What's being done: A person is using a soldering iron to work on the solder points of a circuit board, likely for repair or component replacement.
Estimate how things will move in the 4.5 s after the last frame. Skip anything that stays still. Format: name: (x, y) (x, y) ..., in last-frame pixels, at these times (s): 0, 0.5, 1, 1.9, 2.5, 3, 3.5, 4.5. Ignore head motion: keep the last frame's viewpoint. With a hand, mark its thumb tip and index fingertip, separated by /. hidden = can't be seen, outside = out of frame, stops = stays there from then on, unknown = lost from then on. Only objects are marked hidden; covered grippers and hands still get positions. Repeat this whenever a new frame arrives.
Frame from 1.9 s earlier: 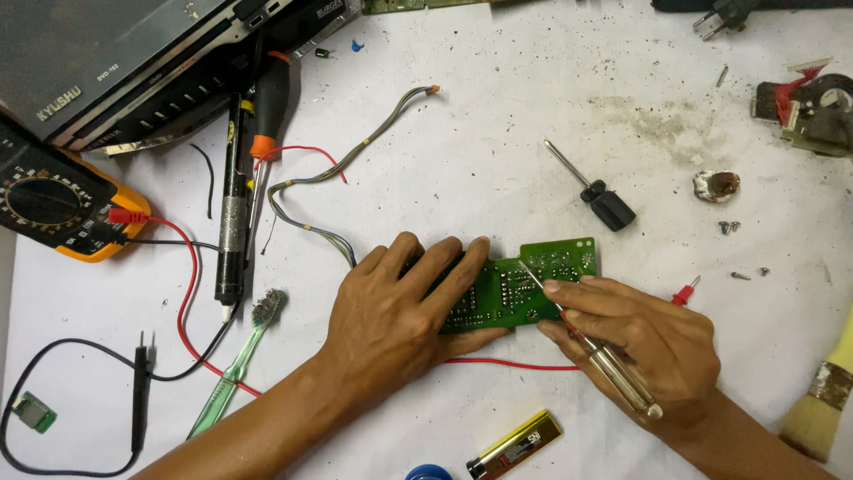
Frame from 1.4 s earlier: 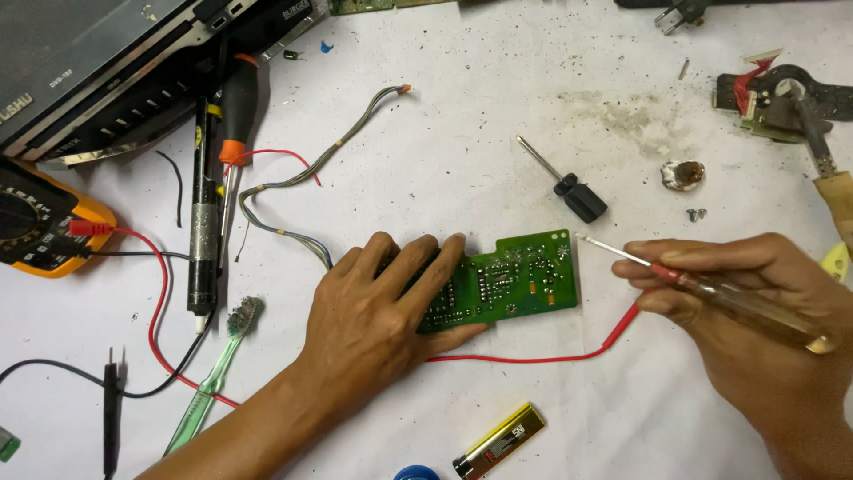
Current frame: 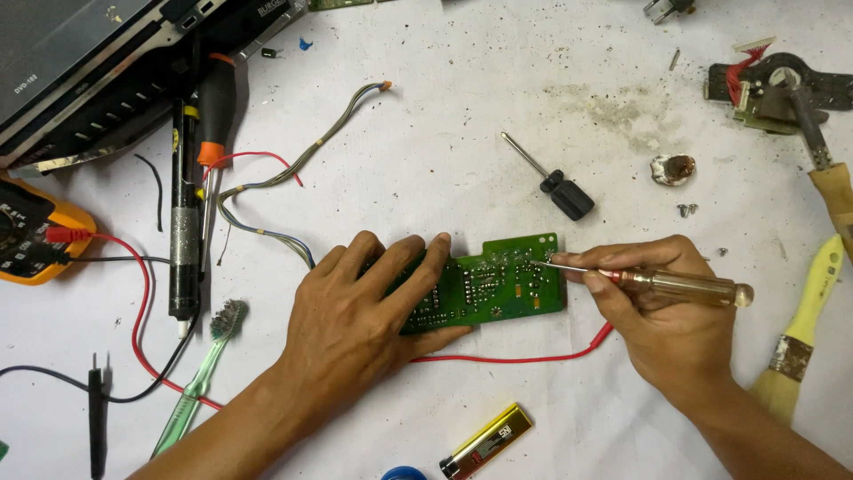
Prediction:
right hand: (592, 275)/(610, 270) (586, 274)/(605, 269) (585, 272)/(603, 265) (585, 274)/(601, 267) (587, 275)/(603, 265) (589, 277)/(605, 270) (587, 272)/(601, 266) (584, 279)/(593, 275)

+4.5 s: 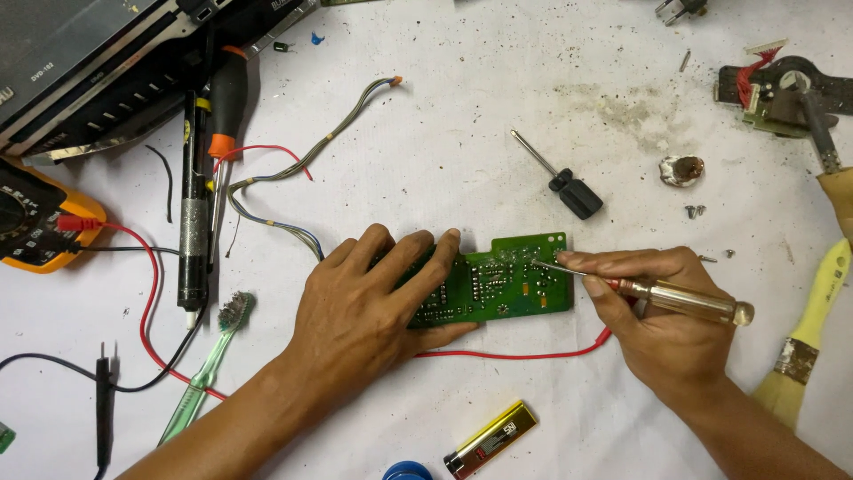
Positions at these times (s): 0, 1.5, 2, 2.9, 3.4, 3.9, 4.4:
clear-handled tester screwdriver: (644, 291) (617, 338) (608, 339) (606, 340) stops
right hand: (593, 277)/(601, 273) (569, 322)/(580, 306) (561, 308)/(577, 309) (555, 293)/(596, 310) (551, 297)/(583, 314) stops

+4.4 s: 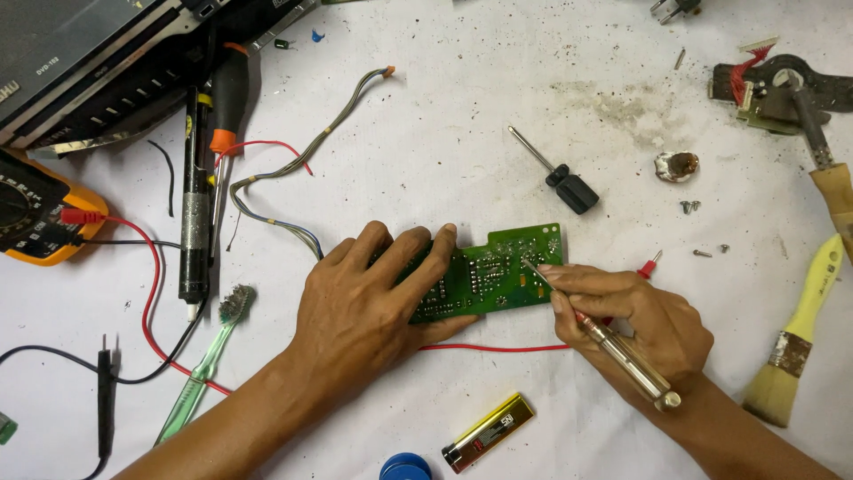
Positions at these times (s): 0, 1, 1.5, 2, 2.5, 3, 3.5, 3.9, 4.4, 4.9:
green circuit board with attached wires: (453, 281) (454, 281) (444, 279) (434, 278) stops
clear-handled tester screwdriver: (600, 335) (623, 335) (616, 323) (611, 326) (611, 318) (617, 321) (612, 313) (611, 304) stops
left hand: (483, 306)/(452, 231) (481, 308)/(451, 233) (461, 334)/(475, 236) (486, 320)/(495, 238) (486, 320)/(495, 238) (491, 316)/(489, 234) stops
right hand: (547, 292)/(574, 306) (565, 301)/(592, 309) (561, 315)/(582, 305) (559, 322)/(573, 308) (558, 314)/(578, 304) (559, 315)/(581, 306) (560, 311)/(579, 300) (558, 298)/(581, 293) stops

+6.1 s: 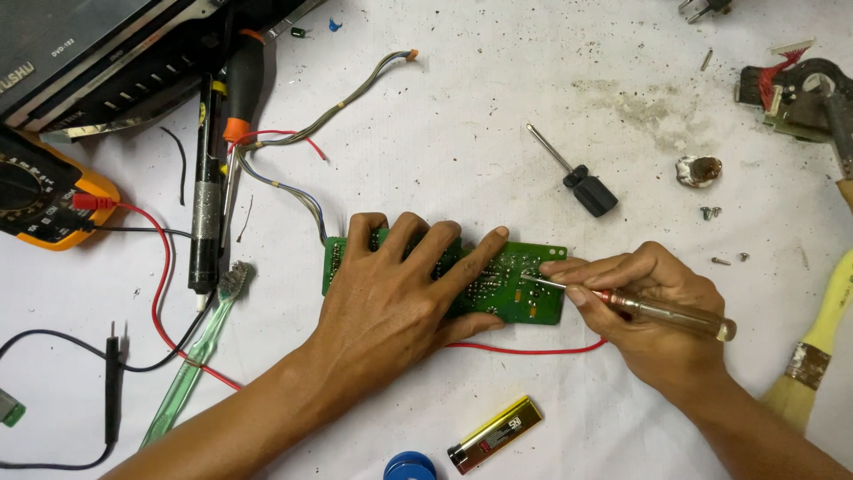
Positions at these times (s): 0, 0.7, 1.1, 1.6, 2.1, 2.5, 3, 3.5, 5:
clear-handled tester screwdriver: (628, 304) (629, 306) (625, 306) (628, 323) (617, 324) (619, 328) (608, 338) (628, 331) (595, 334)
left hand: (507, 319)/(503, 230) (508, 318)/(502, 230) (508, 318)/(502, 231) (507, 315)/(497, 224) (507, 312)/(498, 223) (510, 310)/(498, 225) (525, 308)/(489, 226) (518, 307)/(486, 223) (520, 303)/(486, 225)
right hand: (571, 290)/(596, 293) (567, 291)/(594, 295) (569, 294)/(594, 296) (572, 303)/(596, 303) (558, 306)/(586, 304) (565, 306)/(589, 306) (552, 313)/(576, 313) (559, 307)/(581, 301) (539, 300)/(565, 300)

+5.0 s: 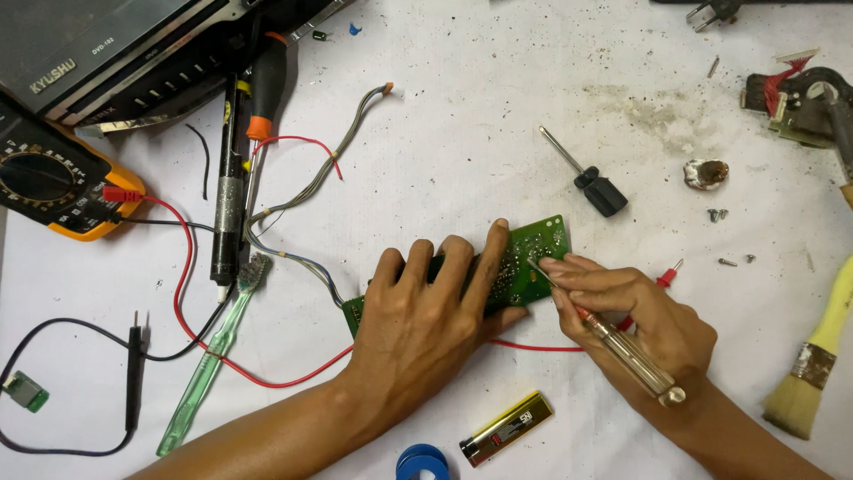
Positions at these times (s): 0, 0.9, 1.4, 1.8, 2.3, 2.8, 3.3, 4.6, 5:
clear-handled tester screwdriver: (604, 331) (595, 334) (597, 331) (600, 334) (631, 314) (630, 320) (622, 327) (634, 322) (644, 322)
left hand: (531, 299)/(500, 223) (529, 300)/(498, 221) (530, 302)/(498, 222) (530, 301)/(498, 221) (528, 306)/(499, 219) (527, 309)/(507, 223) (526, 306)/(505, 224) (523, 315)/(515, 225) (522, 315)/(516, 225)
right hand: (549, 297)/(575, 297) (544, 290)/(570, 298) (540, 292)/(569, 299) (544, 287)/(572, 298) (578, 288)/(599, 289) (576, 290)/(597, 297) (567, 294)/(588, 304) (575, 297)/(598, 300) (582, 293)/(598, 297)

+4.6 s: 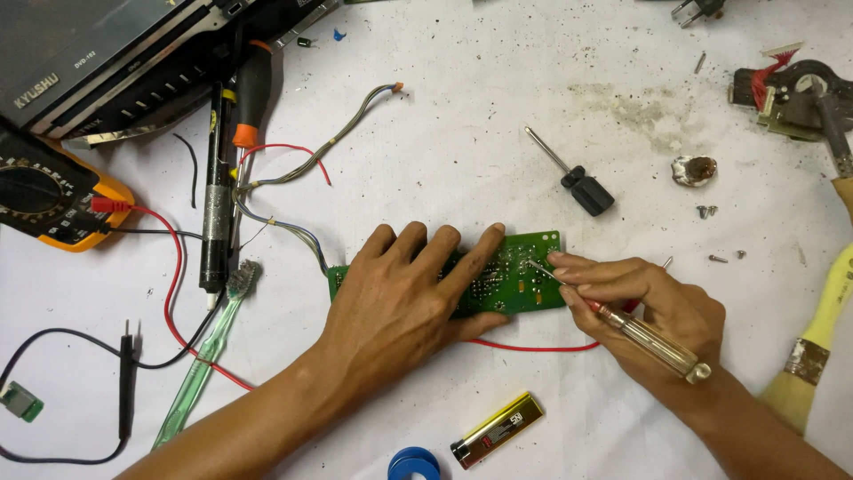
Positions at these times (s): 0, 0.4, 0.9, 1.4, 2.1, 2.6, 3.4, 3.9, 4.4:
clear-handled tester screwdriver: (620, 320) (630, 320) (616, 322) (617, 323) (610, 327) (604, 328) (645, 314) (630, 320) (609, 336)
right hand: (561, 296)/(584, 298) (568, 292)/(584, 295) (560, 295)/(582, 299) (561, 295)/(581, 299) (558, 294)/(575, 303) (556, 300)/(569, 302) (586, 295)/(605, 294) (571, 297)/(589, 298) (559, 295)/(580, 307)

